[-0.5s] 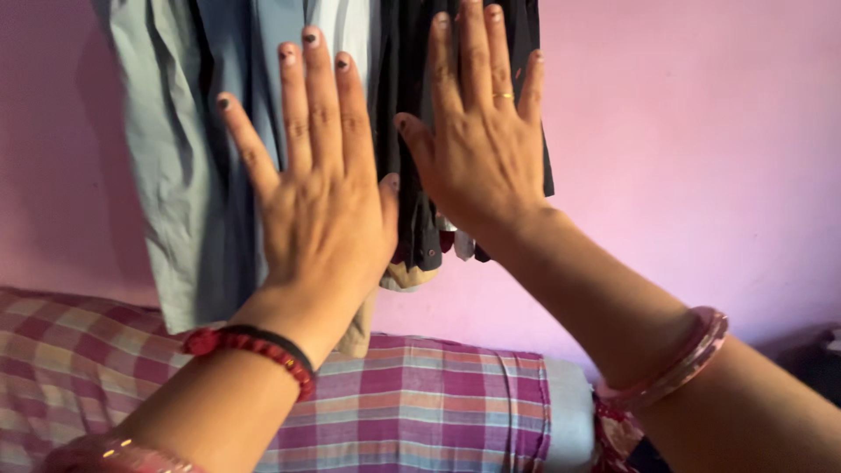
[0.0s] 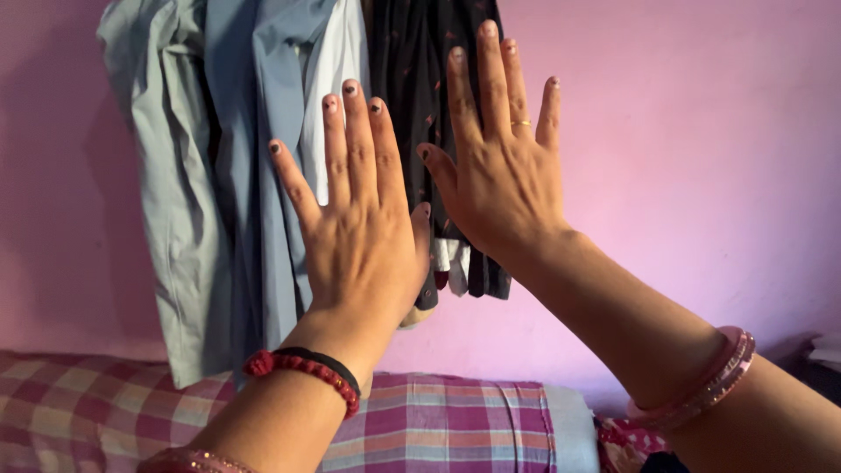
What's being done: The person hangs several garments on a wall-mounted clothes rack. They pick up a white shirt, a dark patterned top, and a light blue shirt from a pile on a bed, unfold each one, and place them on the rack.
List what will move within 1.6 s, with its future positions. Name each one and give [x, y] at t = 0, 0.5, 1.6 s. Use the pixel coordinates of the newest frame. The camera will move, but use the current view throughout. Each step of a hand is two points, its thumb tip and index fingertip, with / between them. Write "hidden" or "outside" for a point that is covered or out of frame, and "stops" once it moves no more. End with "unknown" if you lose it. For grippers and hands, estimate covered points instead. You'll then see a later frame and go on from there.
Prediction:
left hand: [426, 203]/[373, 104] [455, 195]/[417, 89] [458, 234]/[422, 155]
right hand: [424, 148]/[462, 53] [455, 149]/[491, 57] [470, 204]/[497, 125]

